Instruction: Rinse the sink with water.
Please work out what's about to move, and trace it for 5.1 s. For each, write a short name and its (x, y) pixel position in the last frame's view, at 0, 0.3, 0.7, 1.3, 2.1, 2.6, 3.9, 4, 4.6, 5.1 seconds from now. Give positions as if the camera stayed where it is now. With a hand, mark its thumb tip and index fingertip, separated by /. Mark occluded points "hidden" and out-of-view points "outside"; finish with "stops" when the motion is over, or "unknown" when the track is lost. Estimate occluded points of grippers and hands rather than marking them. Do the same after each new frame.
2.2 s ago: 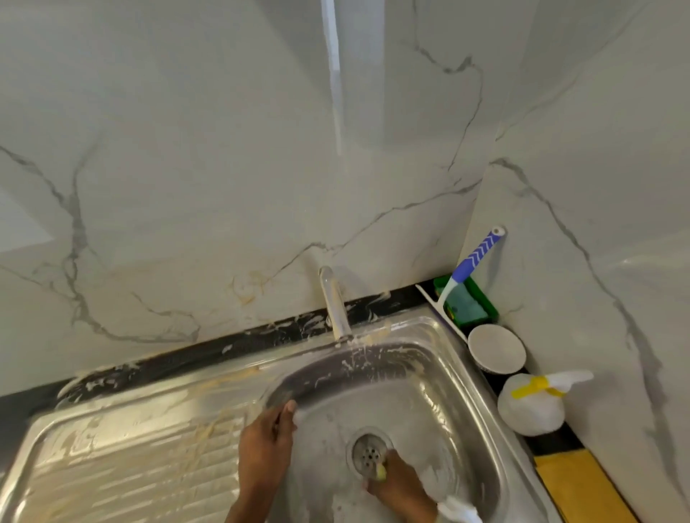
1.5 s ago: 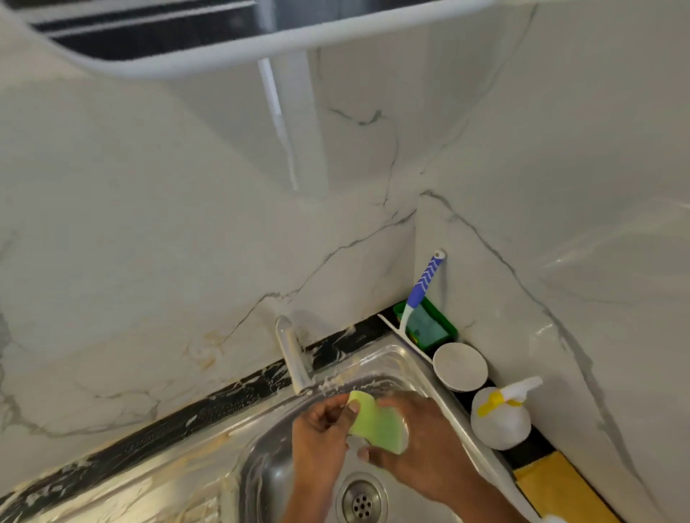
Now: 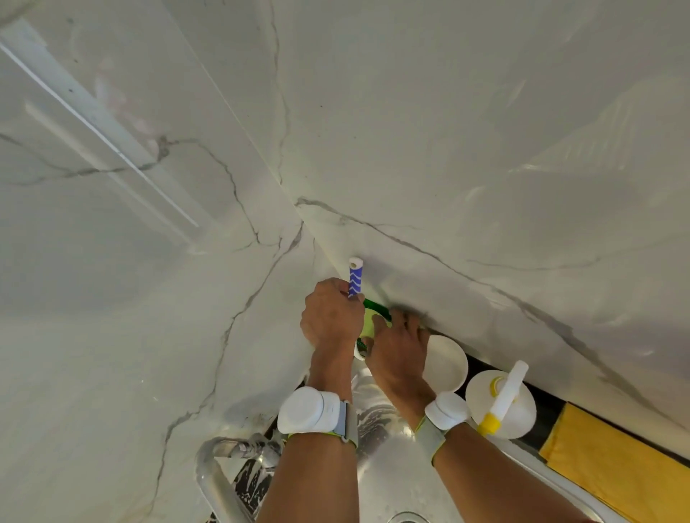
light green sponge: (369, 322) (382, 330) stops
white cup: (442, 363) (442, 363) (429, 361) (350, 501) (330, 510) (343, 515) (335, 506) (336, 508) outside outside
chrome tap handle: (266, 455) (266, 455) (266, 455) (265, 471) (268, 465) (270, 465) (270, 470) (270, 470) (270, 457) (270, 457)
left hand: (360, 294)/(348, 289) (361, 289)/(334, 276) outside (257, 500)/(258, 489) (251, 503)/(256, 485) (250, 502)/(255, 488) (253, 500)/(258, 493) (255, 496)/(264, 492) outside outside
right hand: (375, 356)/(383, 340) (412, 432)/(411, 399) (425, 399)/(420, 398) outside outside outside outside outside outside outside

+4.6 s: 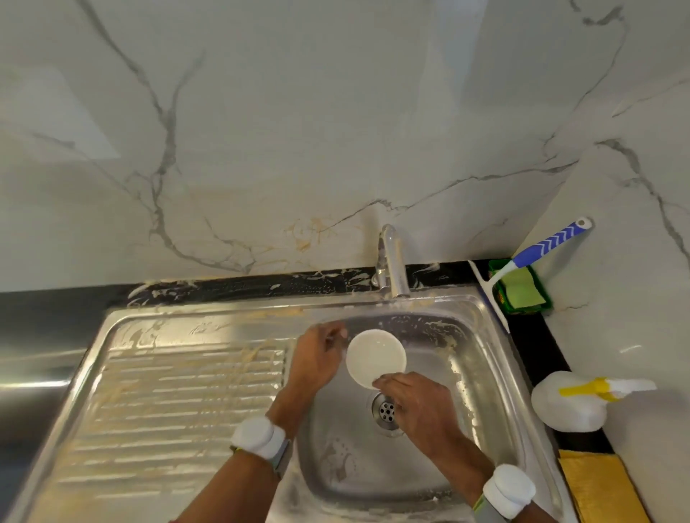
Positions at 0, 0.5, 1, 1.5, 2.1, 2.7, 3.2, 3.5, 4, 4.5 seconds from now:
white cup: (376, 359) (239, 444) (121, 497) (94, 492) (77, 498) (61, 479) (81, 455) (128, 438) (182, 449) (296, 452)
left hand: (343, 332)/(348, 328) (143, 500)/(130, 453) outside/(38, 477) (72, 514)/(60, 463) (73, 510)/(59, 455) outside/(63, 503) (92, 519)/(48, 473) (115, 474)/(64, 424) (134, 470)/(117, 393) (224, 476)/(231, 394)
right hand: (391, 412)/(378, 389) (254, 499)/(237, 490) outside outside outside/(76, 477) (64, 522)/(44, 453) (85, 504)/(63, 435) (134, 487)/(113, 419) (181, 497)/(169, 430) (282, 493)/(297, 437)

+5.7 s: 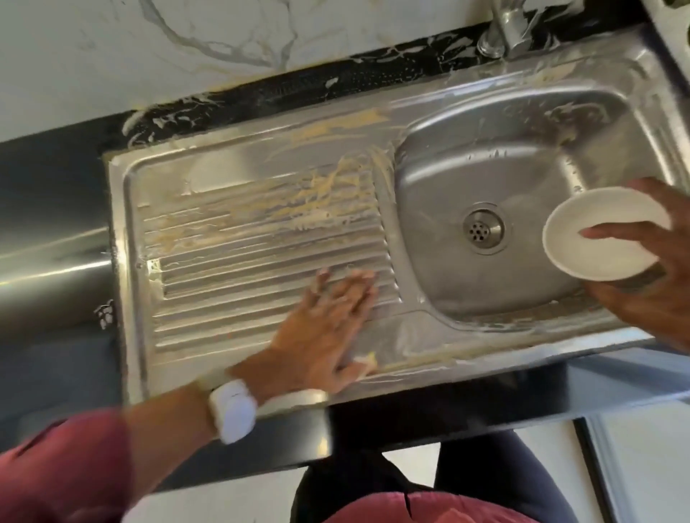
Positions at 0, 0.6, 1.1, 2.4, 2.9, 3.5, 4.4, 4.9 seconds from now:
white cup: (606, 234) outside (615, 186) (612, 66) (608, 87) (584, 103) (598, 91) (595, 92)
chrome tap handle: (494, 42) (494, 42) (494, 42) (493, 51) (489, 57) (488, 60) (483, 63) (496, 55)
left hand: (382, 362)/(379, 289) (543, 218)/(545, 222) (505, 147)/(515, 152) (540, 7)/(532, 17) (532, 17)/(523, 20) (522, 17)/(534, 11) (515, 21)/(522, 32) (550, 11)/(538, 45)
right hand: (575, 269)/(583, 217) outside (588, 233)/(610, 166) (569, 110)/(642, 50) (566, 129)/(641, 67) (546, 148)/(576, 127) (558, 139)/(587, 127) (556, 138)/(587, 124)

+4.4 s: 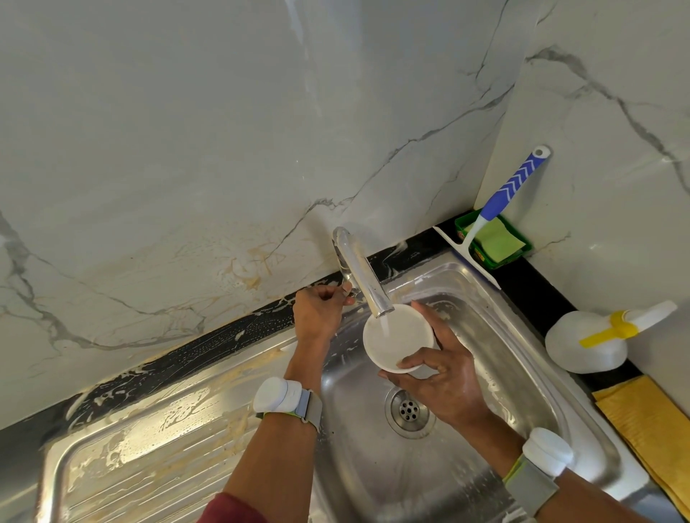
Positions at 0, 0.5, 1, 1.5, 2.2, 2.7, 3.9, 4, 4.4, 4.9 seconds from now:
white cup: (399, 339) (398, 338) (349, 439) outside outside outside (212, 497) (237, 484) (344, 399) (400, 348)
left hand: (343, 287)/(349, 293) (358, 283)/(361, 301) (276, 411)/(266, 394) outside outside outside (140, 519)/(105, 473) (150, 511)/(116, 467) (320, 429)/(304, 385) (349, 320)/(346, 319)
right hand: (384, 378)/(400, 366) (384, 377)/(400, 363) (338, 504)/(352, 493) outside outside outside outside outside (355, 447)/(344, 424) (392, 390)/(405, 316)

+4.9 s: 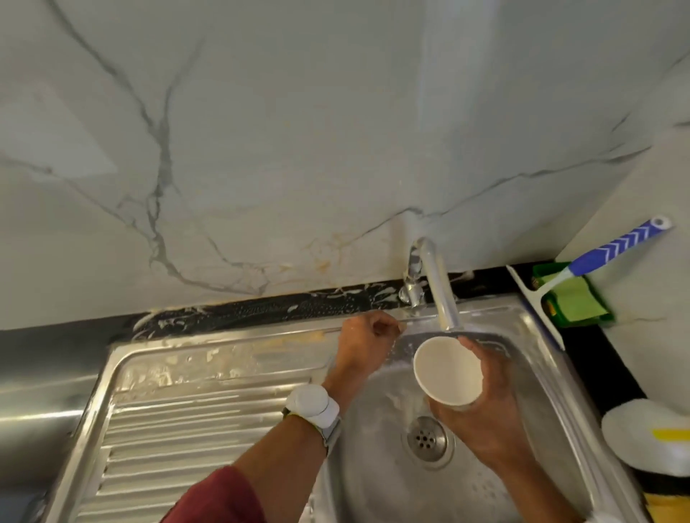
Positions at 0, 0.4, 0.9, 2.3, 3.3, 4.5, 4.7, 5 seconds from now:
white cup: (448, 371) (445, 358) (446, 354) (442, 357) (435, 364) (349, 439) (267, 491) outside
left hand: (402, 328)/(400, 326) (424, 291)/(427, 295) (417, 293)/(416, 307) (410, 296)/(412, 302) (404, 297)/(406, 299) (254, 441)/(241, 404) (172, 499)/(161, 454) (141, 518)/(124, 466)
right hand: (428, 408)/(463, 341) (415, 395)/(465, 325) (419, 386)/(468, 323) (414, 386)/(459, 328) (412, 392)/(451, 338) (329, 486)/(354, 407) outside/(266, 457) outside/(166, 487)

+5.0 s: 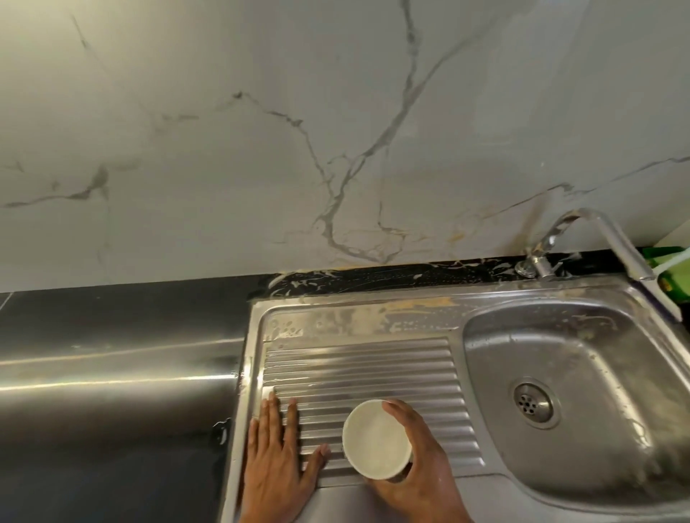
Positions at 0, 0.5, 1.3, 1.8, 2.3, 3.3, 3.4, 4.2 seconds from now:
white cup: (377, 439) (329, 424) (326, 388) (330, 369) (337, 357) (448, 423) (463, 423) (559, 436)
left hand: (323, 445)/(290, 403) (317, 411)/(291, 366) (328, 389)/(312, 337) (341, 387)/(331, 340) (352, 365)/(347, 320) (437, 430)/(437, 369) (425, 441)/(423, 380) (548, 498)/(540, 459)
right hand: (358, 482)/(382, 406) (311, 461)/(337, 393) (307, 413)/(339, 347) (318, 391)/(343, 326) (332, 379)/(345, 314) (442, 463)/(458, 389) (455, 464)/(471, 389) (543, 468)/(575, 410)

